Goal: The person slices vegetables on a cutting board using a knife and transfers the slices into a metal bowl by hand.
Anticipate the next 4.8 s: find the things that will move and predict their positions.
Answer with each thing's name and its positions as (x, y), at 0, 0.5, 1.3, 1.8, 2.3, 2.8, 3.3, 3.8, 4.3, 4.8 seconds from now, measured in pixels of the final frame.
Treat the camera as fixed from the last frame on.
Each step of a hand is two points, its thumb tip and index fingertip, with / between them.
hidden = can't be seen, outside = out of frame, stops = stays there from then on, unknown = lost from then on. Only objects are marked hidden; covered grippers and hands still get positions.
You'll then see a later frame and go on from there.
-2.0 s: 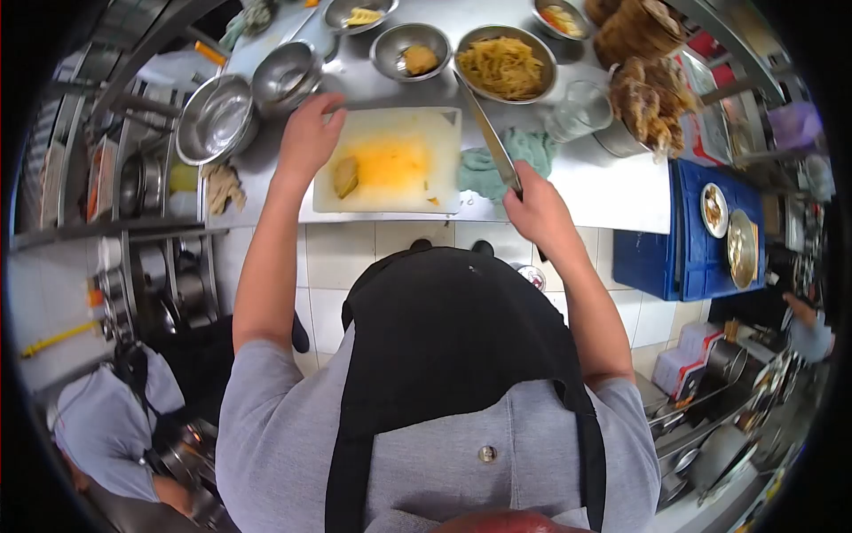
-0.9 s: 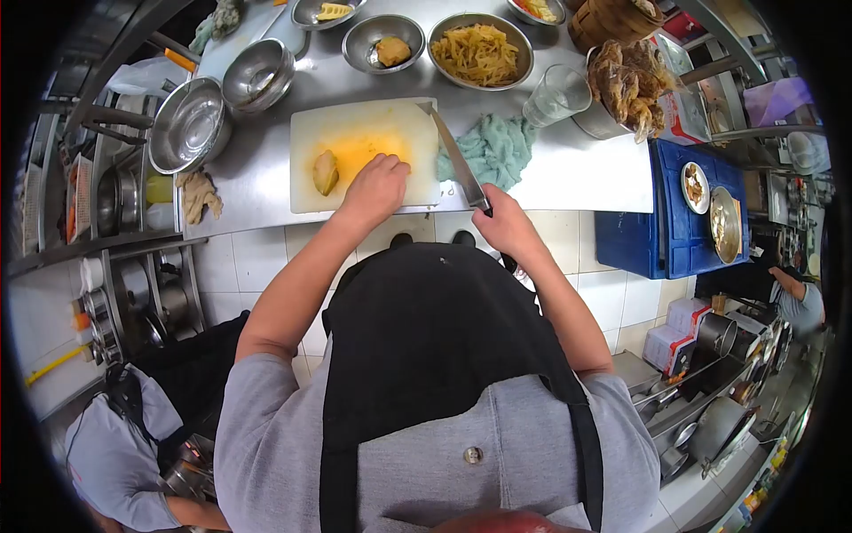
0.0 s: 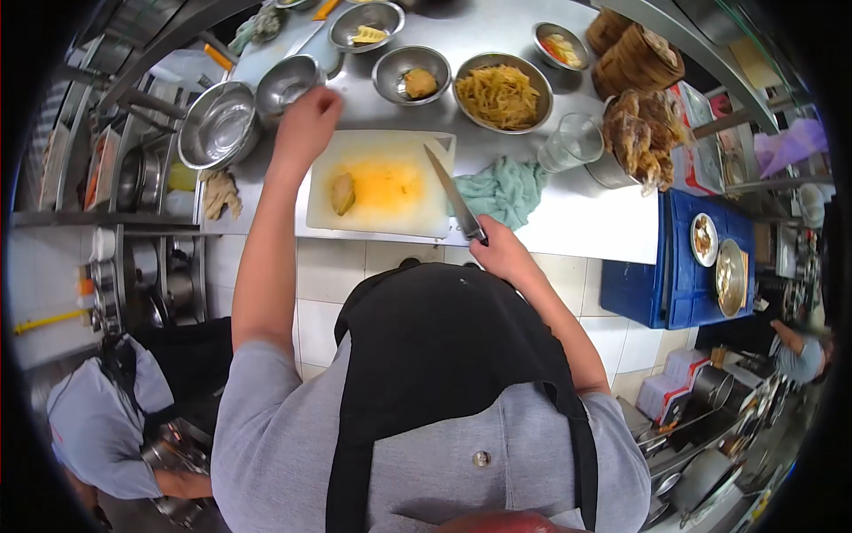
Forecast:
kitchen knife with black handle: (455, 199) (443, 196) (401, 194) (392, 201) (379, 184) (395, 202) (411, 217) (384, 193) (420, 226) (375, 186)
yellow-green pickled vegetable piece: (343, 192) (362, 181) (369, 191) (368, 193) (369, 190) (367, 188) stops
left hand: (341, 103)/(335, 99) (362, 191)/(356, 175) (363, 200)/(368, 185) stops
right hand: (474, 241)/(477, 228) (463, 240)/(466, 225) (436, 239)/(437, 231) (432, 250)/(427, 237) (421, 229)/(416, 219) (441, 252)/(434, 238) (455, 264)/(451, 249) (429, 240)/(424, 227) (465, 274)/(461, 259) (421, 231)/(415, 218)

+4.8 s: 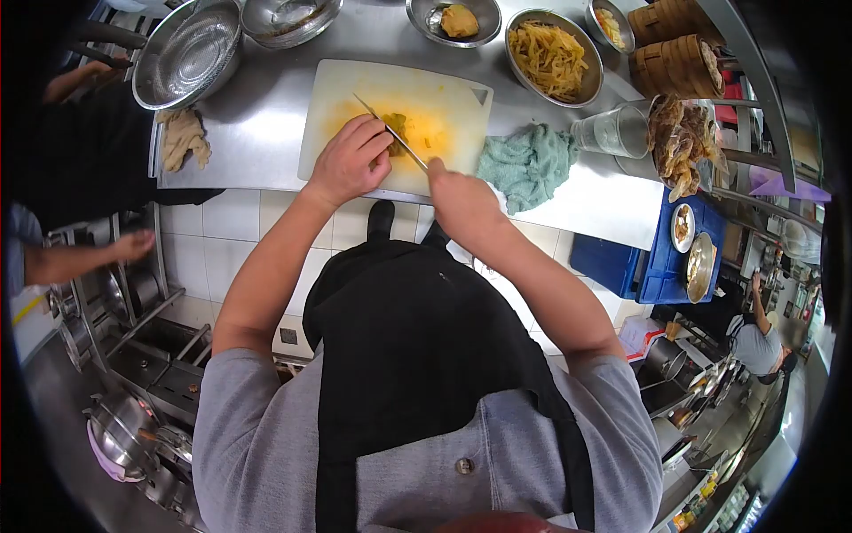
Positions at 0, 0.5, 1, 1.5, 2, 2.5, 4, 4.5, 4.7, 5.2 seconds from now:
kitchen knife with black handle: (397, 136) (442, 185) (389, 134) (441, 184) (394, 140) (439, 190) (424, 176) (410, 167) (407, 168) (387, 144)
right hand: (449, 196)/(444, 180) (492, 250)/(490, 234) (438, 193)/(434, 178) (489, 248)/(487, 235) (445, 204)/(441, 189) (488, 254)/(487, 238) (466, 239)/(470, 223) (456, 230)/(457, 216) (455, 231)/(452, 217) (437, 204)/(433, 188)

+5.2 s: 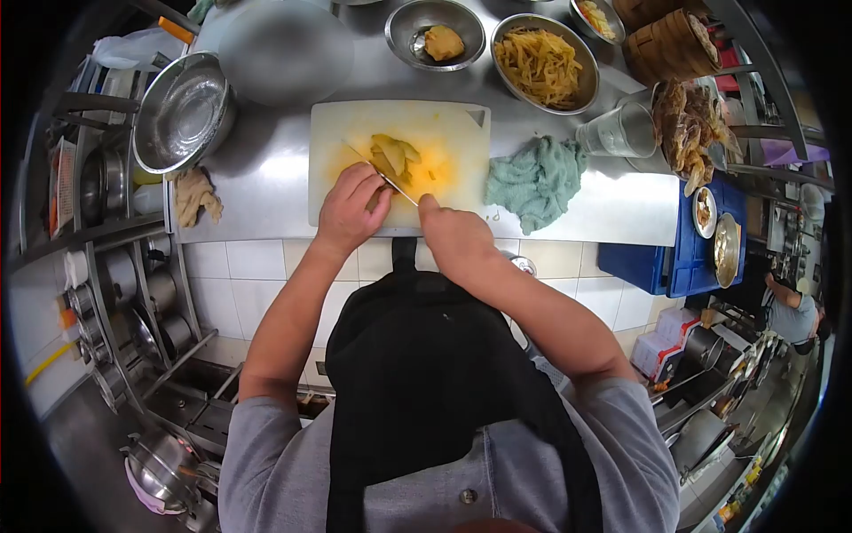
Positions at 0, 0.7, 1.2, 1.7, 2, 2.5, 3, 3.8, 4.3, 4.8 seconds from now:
kitchen knife with black handle: (390, 183) (419, 209) (391, 184) (425, 212) (416, 209) (388, 185) (431, 212) (422, 213) (389, 188) (443, 231)
right hand: (449, 236)/(442, 221) (472, 263)/(470, 248) (445, 235)/(441, 222) (477, 269)/(477, 256) (471, 262)/(467, 247) (444, 241)/(439, 221) (484, 270)/(481, 255) (468, 259)/(470, 244) (445, 236)/(440, 220) (499, 282)/(498, 265)

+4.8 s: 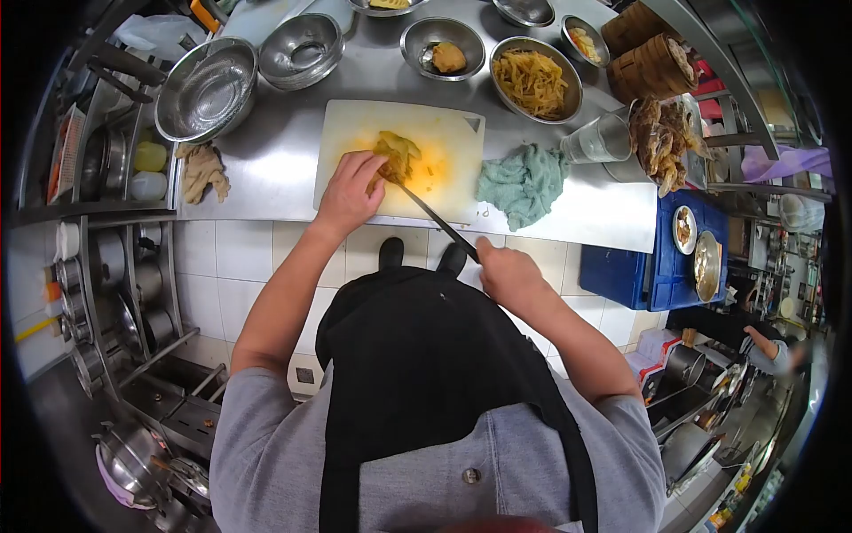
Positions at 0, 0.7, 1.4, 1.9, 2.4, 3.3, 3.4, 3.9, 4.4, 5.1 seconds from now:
kitchen knife with black handle: (438, 220) (426, 223) (398, 215) (412, 215) (395, 213) (382, 202) (383, 202) (388, 205) stops
yellow-green pickled vegetable piece: (393, 159) (338, 176) (343, 174) (344, 181) (350, 178) (353, 176) (354, 176) (354, 174) (356, 178) (352, 172)
left hand: (380, 181)/(383, 165) (329, 188)/(324, 180) (337, 183)/(331, 177) (345, 195)/(337, 172) (338, 180)/(342, 172) (345, 194)/(353, 178) stops
right hand: (487, 269)/(487, 253) (471, 266)/(465, 246) (438, 258)/(434, 244) (442, 260)/(444, 247) (428, 261)/(428, 246) (426, 255)/(422, 238) (424, 254)/(421, 238) (434, 261)/(430, 246) (437, 267)/(433, 252) (440, 269)/(433, 250)

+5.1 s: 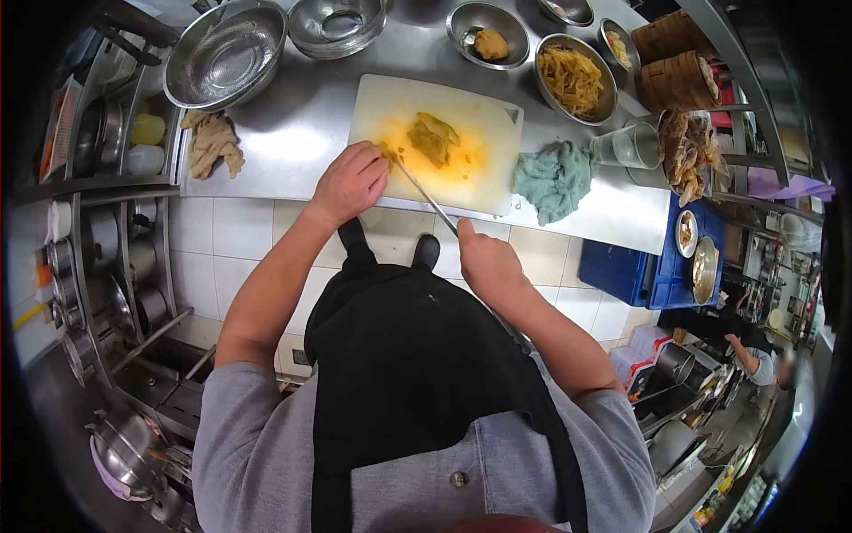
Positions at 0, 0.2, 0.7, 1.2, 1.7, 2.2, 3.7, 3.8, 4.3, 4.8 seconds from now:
kitchen knife with black handle: (427, 196) (412, 186) (423, 192) (417, 191) (399, 175) (413, 188) (415, 168) (414, 168) (410, 182) (408, 181)
yellow-green pickled vegetable piece: (389, 153) (383, 151) (385, 152) (383, 152) (380, 149) (440, 140) (385, 172) (384, 171) (387, 166) (384, 163)
left hand: (381, 171)/(385, 162) (382, 169)/(385, 161) (381, 171)/(384, 164) (381, 168)/(382, 164) (382, 170)/(383, 166) (424, 148)/(433, 137) (372, 172)/(389, 155) (371, 170)/(388, 154) (376, 184)/(388, 168) (376, 183)/(386, 168)
right hand: (473, 260)/(469, 240) (459, 245)/(454, 224) (470, 253)/(467, 237) (461, 244)/(459, 229) (446, 222)/(442, 209) (442, 221)/(442, 210) (457, 224)/(457, 210) (456, 225)/(455, 211) (461, 237)/(457, 225) (462, 235)/(457, 224)

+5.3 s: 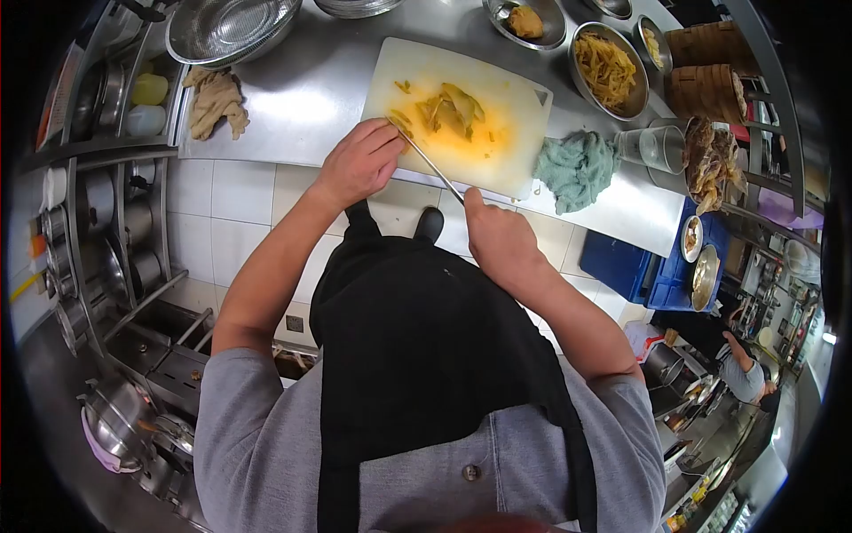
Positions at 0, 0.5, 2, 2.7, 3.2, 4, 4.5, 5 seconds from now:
kitchen knife with black handle: (434, 167) (436, 175) (417, 152) (424, 165) (418, 148) (417, 165) (419, 163) (449, 130)
yellow-green pickled vegetable piece: (401, 128) (401, 129) (404, 126) (402, 127) (433, 114) stops
left hand: (390, 155)/(404, 141) (390, 153)/(398, 144) (391, 150)/(395, 144) (386, 155)/(389, 150) (384, 155)/(386, 148) (446, 112)/(456, 108) (453, 101)/(457, 95) (405, 110)/(411, 99)
right hand: (481, 229)/(479, 216) (484, 233)/(480, 219) (465, 209)/(462, 194) (480, 227)/(475, 211) (467, 206)/(465, 194) (453, 215)/(451, 197) (462, 222)/(459, 203) (487, 187)/(487, 175)

